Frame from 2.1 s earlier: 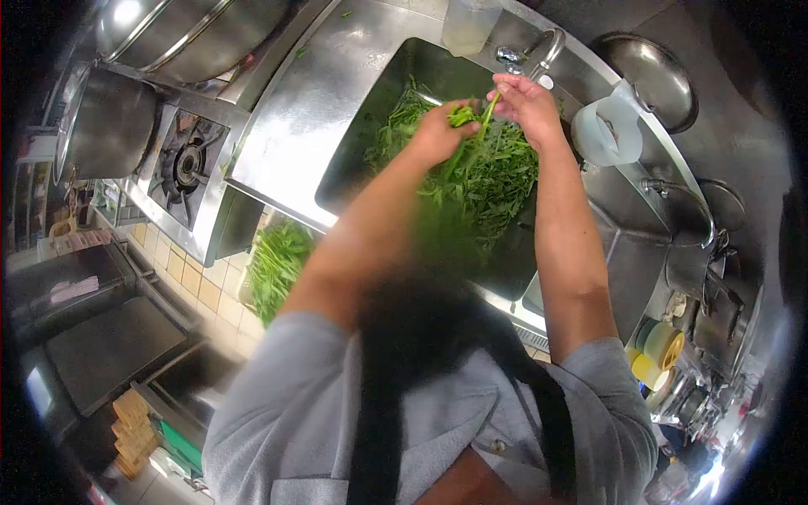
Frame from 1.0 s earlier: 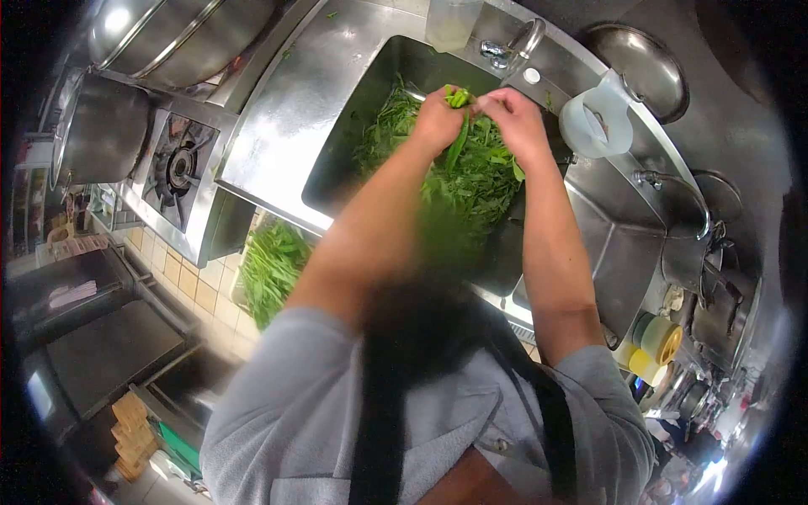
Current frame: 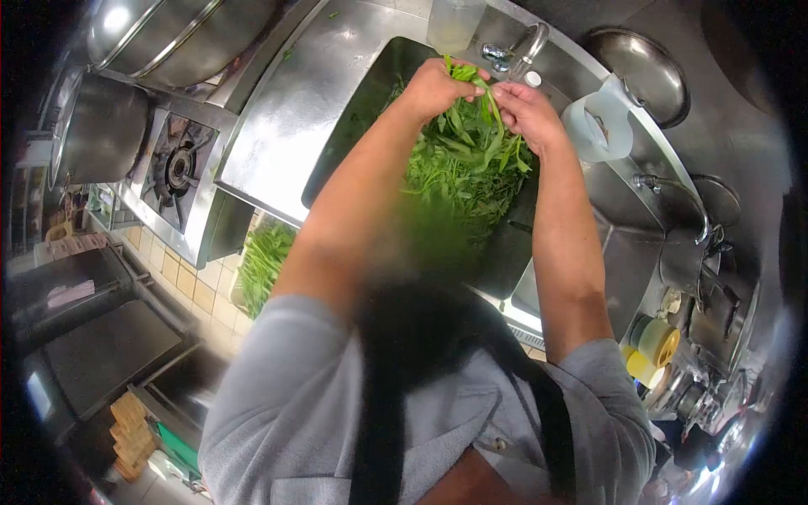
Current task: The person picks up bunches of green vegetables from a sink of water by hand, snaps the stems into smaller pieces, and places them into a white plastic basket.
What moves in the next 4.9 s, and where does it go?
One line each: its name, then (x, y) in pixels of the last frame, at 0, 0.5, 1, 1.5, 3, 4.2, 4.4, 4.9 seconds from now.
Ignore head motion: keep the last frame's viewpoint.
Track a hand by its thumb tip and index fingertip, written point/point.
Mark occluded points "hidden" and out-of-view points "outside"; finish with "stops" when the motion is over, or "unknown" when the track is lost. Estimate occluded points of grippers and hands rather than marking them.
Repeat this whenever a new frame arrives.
bunch of leafy green stems: (473, 120) (469, 129) (449, 134) (452, 132) (457, 138) (450, 143) (456, 143) (449, 152)
left hand: (484, 88)/(487, 76) (468, 93)/(464, 92) (454, 86)/(458, 87) (435, 84)/(433, 84) (456, 81)/(459, 82) (453, 90)/(452, 93) (459, 94)/(458, 96) (455, 81)/(461, 82)
right hand: (498, 85)/(493, 90) (498, 90)/(494, 89) (462, 111)/(466, 111) (505, 91)/(500, 91) (467, 103)/(467, 100) (473, 111)/(474, 110) (481, 102)/(479, 101) (455, 118)/(463, 109)

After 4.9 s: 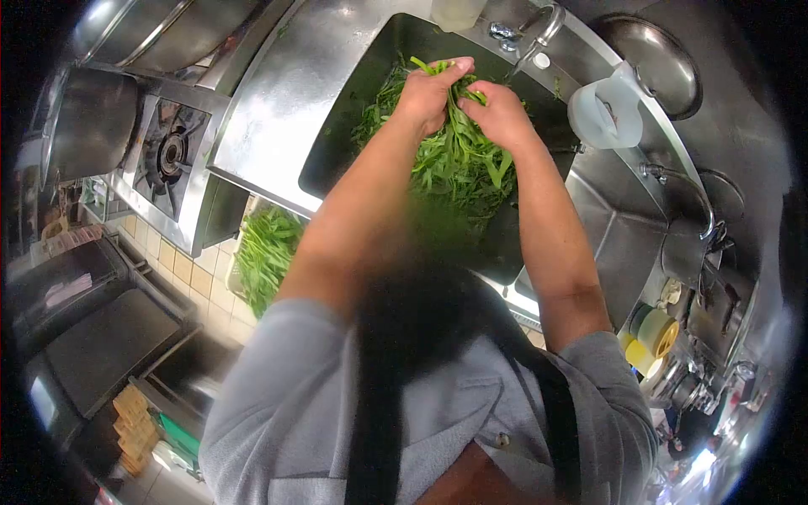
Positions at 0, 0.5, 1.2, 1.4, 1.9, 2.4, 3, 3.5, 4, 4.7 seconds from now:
bunch of leafy green stems: (454, 134) (464, 120) (453, 127) (465, 124) (463, 123) (464, 125) (473, 123) (472, 127) (476, 128) (492, 135)
left hand: (463, 60)/(468, 60) (438, 63)/(439, 69) (457, 60)/(462, 67) (459, 58)/(463, 67) (436, 43)/(464, 55) (451, 66)/(460, 69) (451, 61)/(453, 63) (458, 59)/(464, 63) (474, 62)/(479, 65) (494, 49)/(511, 51)
right hand: (462, 98)/(470, 89) (551, 61)/(544, 60) (470, 93)/(474, 80) (485, 75)/(486, 73) (467, 83)/(475, 81) (476, 78)/(480, 77) (497, 64)/(493, 61) (480, 72)/(491, 64) (483, 77)/(483, 72) (503, 74)/(496, 75)

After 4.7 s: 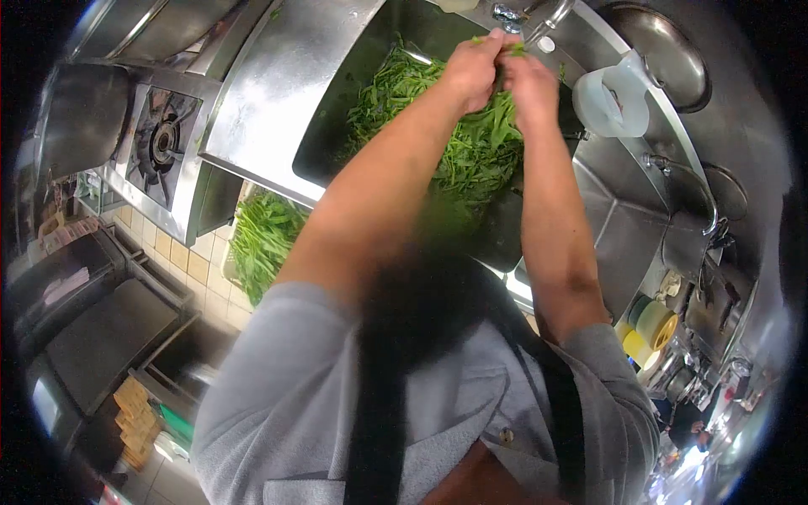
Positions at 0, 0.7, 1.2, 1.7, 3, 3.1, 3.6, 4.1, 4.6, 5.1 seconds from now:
bunch of leafy green stems: (495, 119) (514, 112) (299, 141) (272, 247) hidden hidden hidden hidden hidden hidden
bunch of leafy green stems: hidden hidden hidden hidden hidden hidden hidden (396, 147) (405, 148) (417, 150)
left hand: (498, 30)/(516, 33) (510, 128)/(481, 59) (309, 182)/(291, 156) (275, 250)/(250, 266) (300, 104)/(265, 92) (300, 104)/(264, 91) (301, 104)/(265, 91) (301, 104)/(266, 91) (303, 105)/(269, 92) (395, 160)/(397, 162)
right hand: (507, 57)/(500, 57) (547, 69)/(540, 67) (509, 60)/(499, 60) (519, 84)/(511, 83) (454, 135)/(461, 136) (454, 128)/(462, 125) (362, 148)/(376, 124) (383, 141)/(393, 127) (399, 138)/(405, 131) (406, 145)/(410, 140)

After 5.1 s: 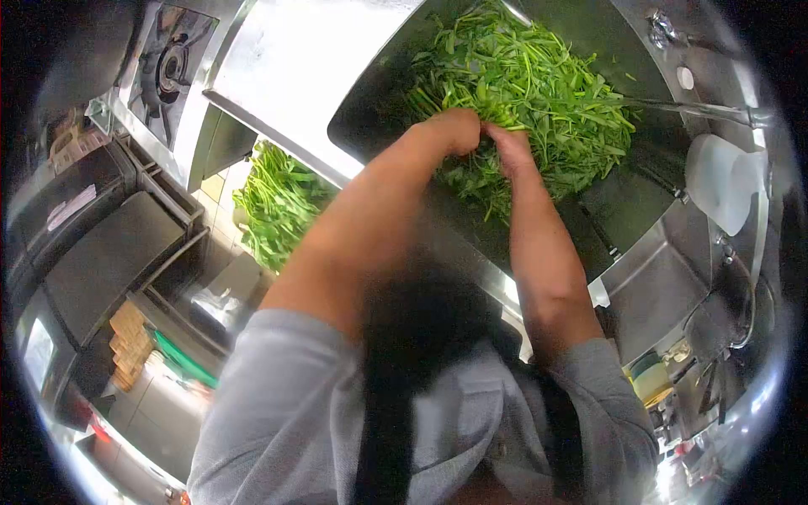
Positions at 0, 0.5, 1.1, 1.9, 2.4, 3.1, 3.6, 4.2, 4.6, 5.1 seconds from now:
bunch of leafy green stems: (492, 129) (488, 147) (607, 154) (655, 131) (637, 166) (666, 196) (667, 195) (660, 202) (661, 214) (668, 225)
left hand: (463, 135)/(464, 136) (439, 114)/(437, 117) (450, 112)/(451, 97) (665, 91)/(659, 83) (656, 113)/(657, 93) (679, 151)/(664, 102) (658, 132)/(652, 84) (690, 186)/(682, 138) (686, 145)/(678, 121) (671, 173)/(658, 102)
right hand: (481, 120)/(486, 112) (489, 140)/(492, 132) (629, 130)/(628, 112) (666, 180)/(701, 139) (649, 213)/(661, 186) (673, 223)/(683, 190) (666, 237)/(678, 202) (659, 241)/(670, 208) (664, 250)/(675, 218) (667, 267)/(680, 233)

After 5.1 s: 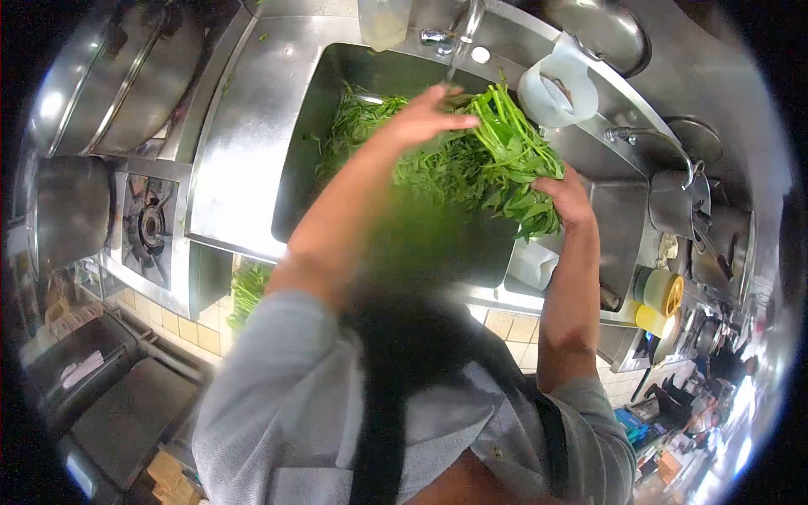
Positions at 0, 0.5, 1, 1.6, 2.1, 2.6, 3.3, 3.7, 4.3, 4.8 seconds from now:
bunch of leafy green stems: (515, 154) (506, 152) (494, 150) (441, 141) (414, 134) (411, 134) (402, 137) (413, 128) (403, 131) (402, 141)
left hand: (474, 122)/(453, 90) (476, 106)/(474, 79) (457, 155)/(444, 143) (440, 94)/(448, 94) (415, 81)/(414, 83) (400, 78)/(398, 79) (392, 88)/(384, 83) (416, 73)/(412, 68) (406, 77)/(402, 73) (381, 83)/(383, 75)
right hand: (537, 179)/(532, 152) (530, 179)/(524, 155) (514, 176)/(511, 154) (476, 154)/(494, 127) (436, 93)/(434, 89) (465, 71)/(458, 71) (444, 69)/(439, 67) (441, 78)/(436, 79) (443, 86)/(439, 85) (471, 76)/(469, 79)

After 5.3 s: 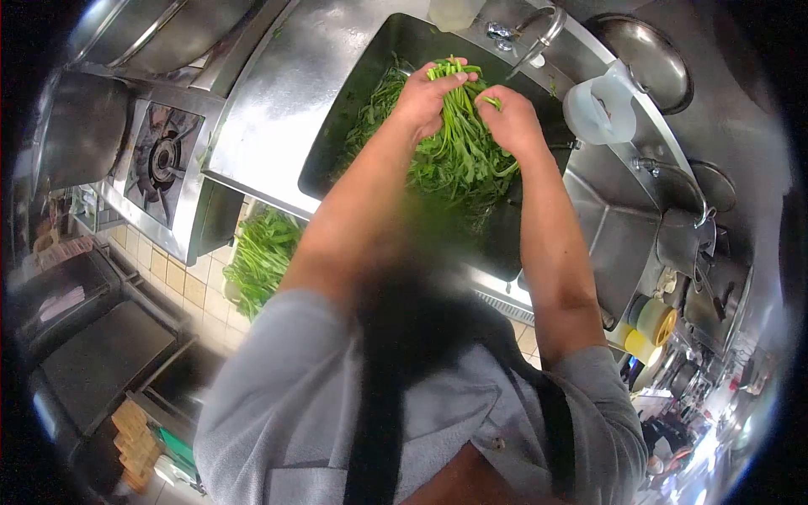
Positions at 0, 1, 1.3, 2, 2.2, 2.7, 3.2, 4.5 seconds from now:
bunch of leafy green stems: (462, 129) (445, 128) (402, 150) (424, 149) (431, 149) (431, 146) (473, 127) (467, 127)
left hand: (463, 72)/(463, 59) (419, 90)/(396, 78) (398, 113)/(374, 98) (411, 113)/(413, 97) (418, 107)/(419, 91) (401, 104)/(401, 92) (461, 98)/(458, 79) (450, 73)/(450, 68)
right hand: (478, 101)/(480, 95) (540, 81)/(530, 78) (521, 51)/(512, 48) (464, 92)/(474, 80) (431, 126)/(435, 99) (507, 85)/(511, 77) (502, 86)/(503, 82) (543, 80)/(532, 81)

